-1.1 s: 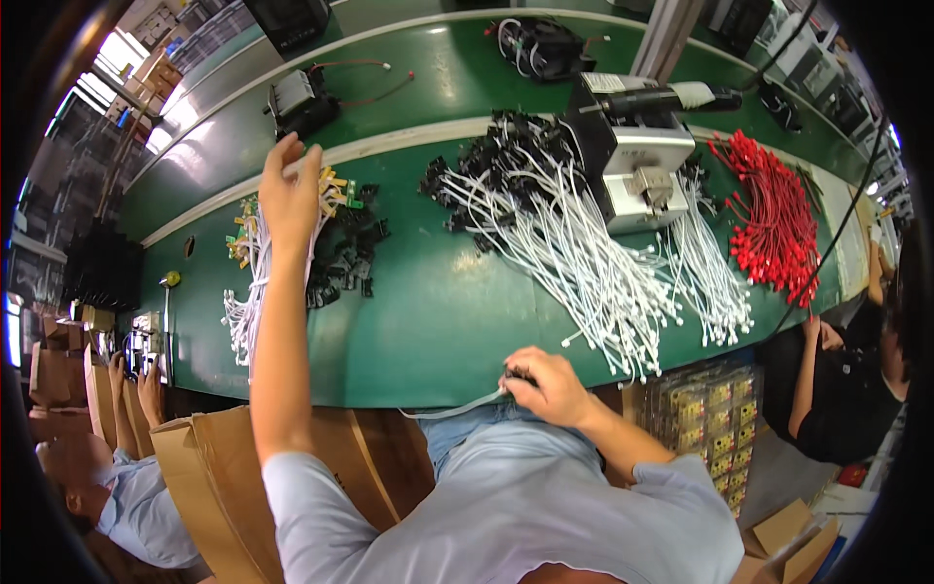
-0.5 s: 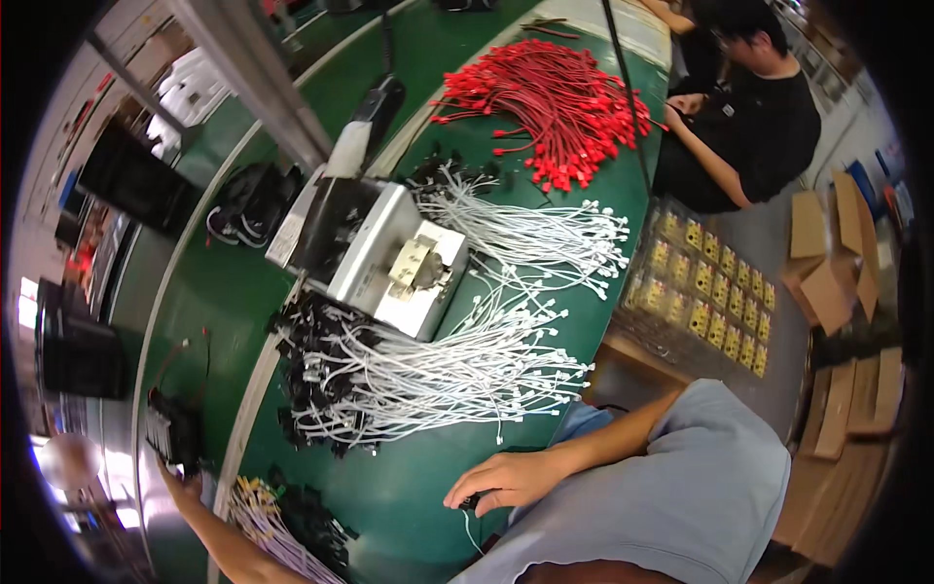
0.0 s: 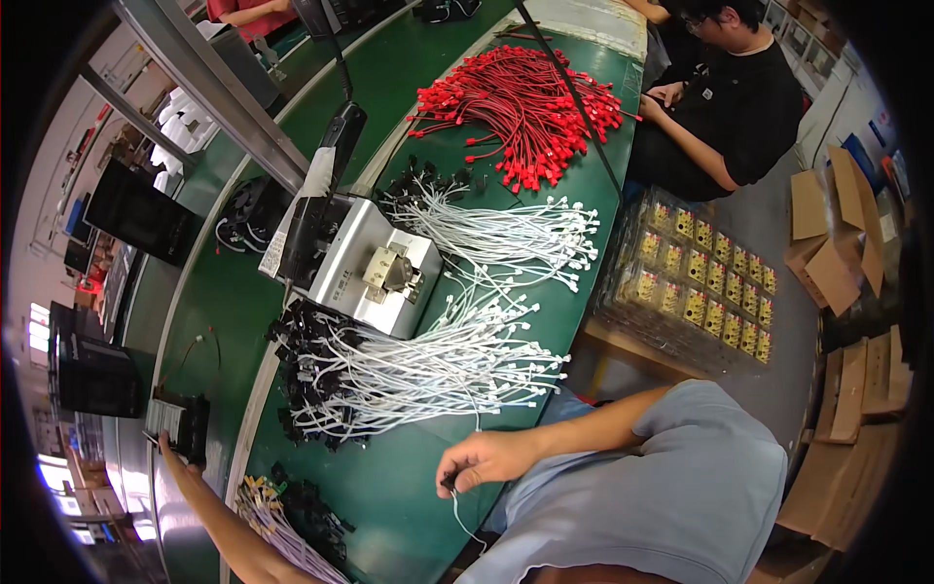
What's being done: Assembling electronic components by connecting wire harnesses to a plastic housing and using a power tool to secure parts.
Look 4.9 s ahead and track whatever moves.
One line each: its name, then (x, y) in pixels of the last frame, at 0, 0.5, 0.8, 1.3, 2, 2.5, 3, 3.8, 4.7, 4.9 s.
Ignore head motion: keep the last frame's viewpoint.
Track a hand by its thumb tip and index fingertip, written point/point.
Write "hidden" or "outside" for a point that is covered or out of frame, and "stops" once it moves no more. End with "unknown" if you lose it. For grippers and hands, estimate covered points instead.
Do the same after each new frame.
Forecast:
black plastic housing with red and black leads: (178, 423) (275, 557) (411, 544) (432, 532) (450, 513) (432, 530) (420, 523) (425, 520) (427, 514) (437, 516)
white wire with black connector: (451, 483) (494, 399) (464, 362) (386, 506) (408, 487) (398, 486) (390, 480) (391, 476) (395, 472) (403, 470)
white ribbon cable with green circuit board: hidden hidden hidden hidden hidden hidden (208, 544) (230, 577) outside outside
left hand: (162, 431)/(170, 430) outside/(212, 558) (411, 564)/(288, 519) (447, 548)/(390, 531) (471, 545)/(406, 514) (275, 465)/(255, 464) (178, 548)/(179, 544) outside unknown
right hand: (458, 491)/(442, 487) (516, 375)/(459, 392) (472, 329)/(412, 366) (405, 493)/(364, 506) (428, 487)/(390, 485) (417, 487)/(383, 480) (406, 479)/(377, 469) (403, 479)/(377, 464) (409, 474)/(379, 464) (418, 470)/(387, 461)

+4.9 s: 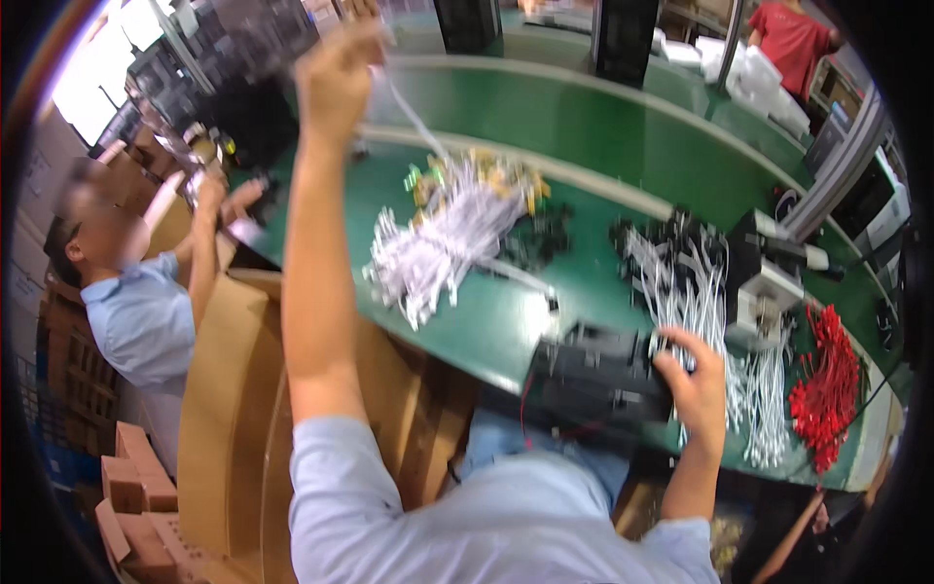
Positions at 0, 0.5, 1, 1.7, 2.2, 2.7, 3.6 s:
white ribbon cable with green circuit board: (417, 123) (393, 107) (415, 184) (406, 188) (466, 213) (521, 358) (509, 339)
left hand: (369, 44)/(379, 30) (325, 48)/(326, 30) (384, 123)/(391, 113) (382, 127)/(387, 119) (356, 73)/(370, 53) (551, 308)/(557, 305) (462, 279)/(482, 261)

